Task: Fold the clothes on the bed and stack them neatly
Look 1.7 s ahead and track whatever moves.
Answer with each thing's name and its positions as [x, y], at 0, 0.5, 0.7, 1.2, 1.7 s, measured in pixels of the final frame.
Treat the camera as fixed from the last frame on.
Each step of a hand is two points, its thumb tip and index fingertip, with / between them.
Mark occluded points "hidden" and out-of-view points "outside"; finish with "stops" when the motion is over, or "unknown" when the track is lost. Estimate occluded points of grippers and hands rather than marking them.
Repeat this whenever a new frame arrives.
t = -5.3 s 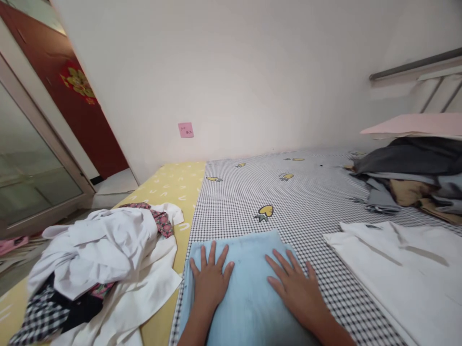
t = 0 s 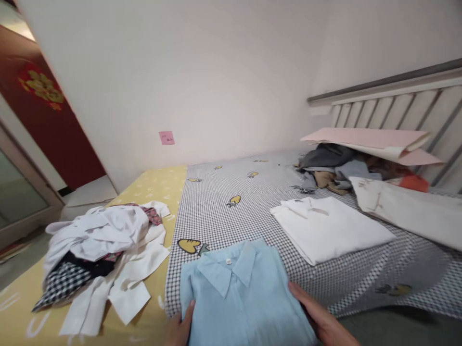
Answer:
light blue collared shirt: [244, 308] [241, 307] [241, 294] [303, 216] [317, 228]
left hand: [192, 301]/[194, 313] [198, 300]/[196, 300] unknown
right hand: [288, 282]/[278, 285] [271, 281]/[268, 274] [276, 274]/[268, 270] [340, 197]/[330, 193] [348, 206]/[346, 202]

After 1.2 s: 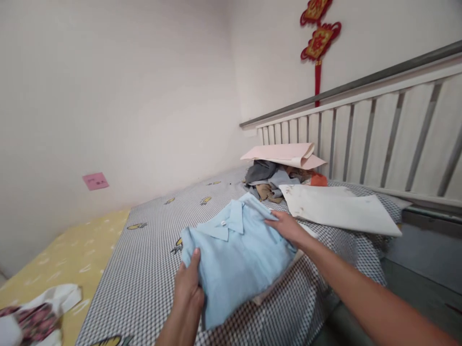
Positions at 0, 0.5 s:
light blue collared shirt: [237, 255] [265, 252]
left hand: [197, 249]/[196, 251] [240, 247]/[239, 253]
right hand: [264, 221]/[258, 217] [284, 219]/[283, 215]

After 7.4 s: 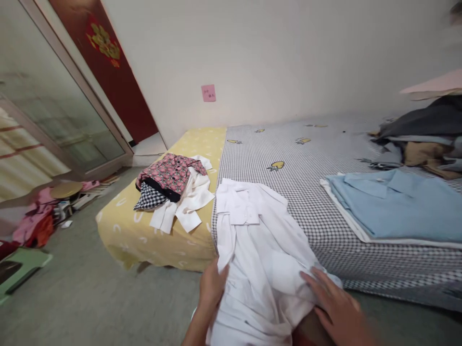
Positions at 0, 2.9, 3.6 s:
white long-sleeved shirt: [260, 264] [297, 95] [349, 175]

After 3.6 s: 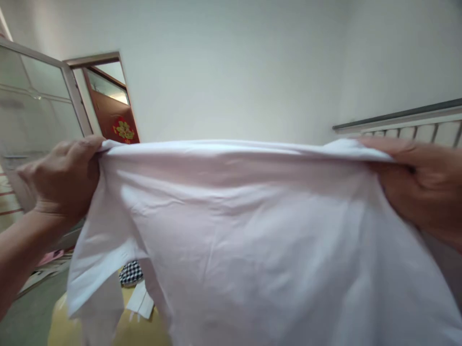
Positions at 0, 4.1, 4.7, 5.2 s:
white long-sleeved shirt: [253, 250] [251, 284] stops
left hand: [96, 148]/[92, 144] [201, 297]/[200, 282] [213, 252]/[210, 244] [213, 253]/[209, 245]
right hand: [377, 154]/[356, 140] [285, 287]/[278, 286] [290, 230]/[289, 228] [281, 218]/[274, 213]

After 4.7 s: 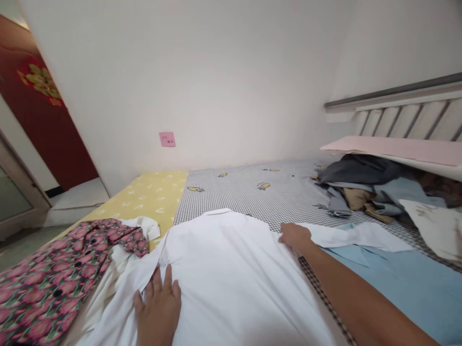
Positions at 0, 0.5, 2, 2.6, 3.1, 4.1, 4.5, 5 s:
white long-sleeved shirt: [231, 288] [231, 288] [231, 288] [246, 323] outside stops
right hand: [287, 233]/[284, 229] [276, 219]/[266, 209] [252, 334]/[246, 302] [250, 330]/[243, 300] stops

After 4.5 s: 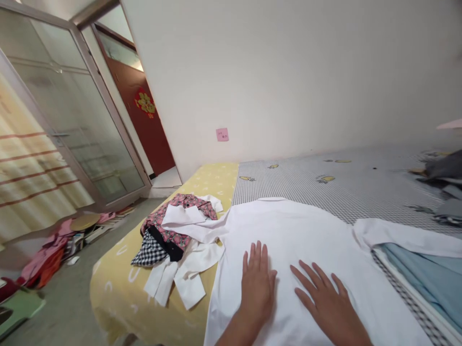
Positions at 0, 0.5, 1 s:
white long-sleeved shirt: [292, 269] [292, 269] [307, 259]
left hand: [266, 271]/[264, 248] [229, 237]/[231, 232] [179, 198]/[177, 202]

